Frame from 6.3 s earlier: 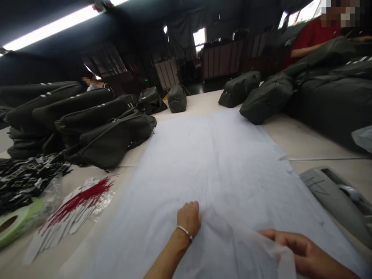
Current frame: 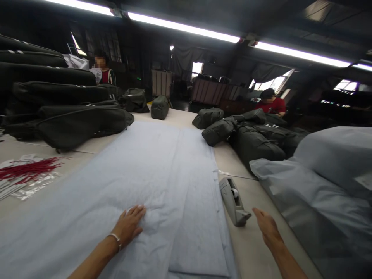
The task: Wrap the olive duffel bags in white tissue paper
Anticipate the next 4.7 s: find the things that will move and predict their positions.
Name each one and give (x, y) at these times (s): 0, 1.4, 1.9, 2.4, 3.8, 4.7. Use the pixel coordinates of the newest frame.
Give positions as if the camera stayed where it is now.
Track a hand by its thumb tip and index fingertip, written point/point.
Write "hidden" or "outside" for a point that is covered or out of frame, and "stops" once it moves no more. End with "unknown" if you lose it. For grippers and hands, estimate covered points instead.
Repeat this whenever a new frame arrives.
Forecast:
white tissue paper sheet: (128, 198) (136, 184) (132, 184) (126, 192) (131, 207) (131, 201)
clear tape strip: hidden hidden hidden (247, 214) hidden (152, 197)
right hand: (251, 208)/(250, 212) (167, 157)/(170, 156) (183, 158)/(187, 159) (250, 210)/(251, 214) unknown

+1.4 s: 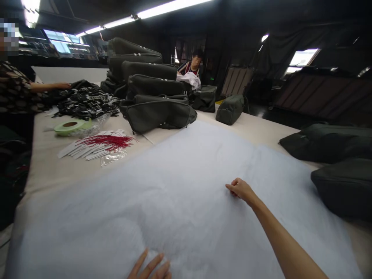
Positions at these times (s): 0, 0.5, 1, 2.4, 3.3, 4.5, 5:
white tissue paper sheet: (174, 205) (169, 209) (157, 225) (155, 257) (157, 251) (189, 236) (148, 256)
clear tape strip: (228, 187) (235, 194) stops
right hand: (226, 187)/(231, 187) (264, 215)/(269, 217) unknown

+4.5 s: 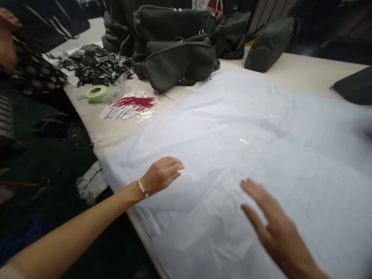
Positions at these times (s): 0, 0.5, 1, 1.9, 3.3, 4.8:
white tissue paper sheet: (232, 159) (198, 172) (201, 175) (191, 182) (186, 180) (195, 186)
left hand: (184, 174)/(188, 169) (178, 216)/(180, 192) (180, 212)/(184, 189) (162, 267)/(166, 267) outside (183, 268)/(190, 259)
right hand: (247, 204)/(245, 181) (185, 270)/(189, 252) outside outside/(213, 263) (229, 230)/(229, 212) (198, 251)/(199, 231)

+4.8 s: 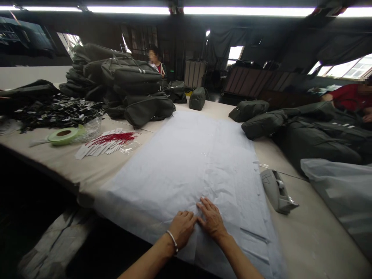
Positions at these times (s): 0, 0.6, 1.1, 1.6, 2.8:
white tissue paper sheet: (186, 178) (187, 174) (192, 179) (199, 177) (189, 169)
clear tape strip: hidden hidden (294, 203) (251, 201) (195, 188)
left hand: (194, 228)/(196, 222) (188, 225)/(195, 219) (189, 227)/(195, 219) (196, 231)/(197, 222) (188, 196)/(188, 183)

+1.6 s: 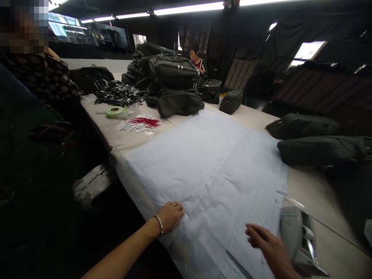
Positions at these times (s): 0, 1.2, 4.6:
white tissue paper sheet: (201, 178) (193, 167) (212, 172)
clear tape strip: (246, 228) (192, 186) (192, 186)
left hand: (179, 224)/(183, 217) (183, 190)/(187, 179) (180, 237)/(186, 218)
right hand: (236, 221)/(235, 219) (211, 177)/(214, 176) (260, 254)/(260, 254)

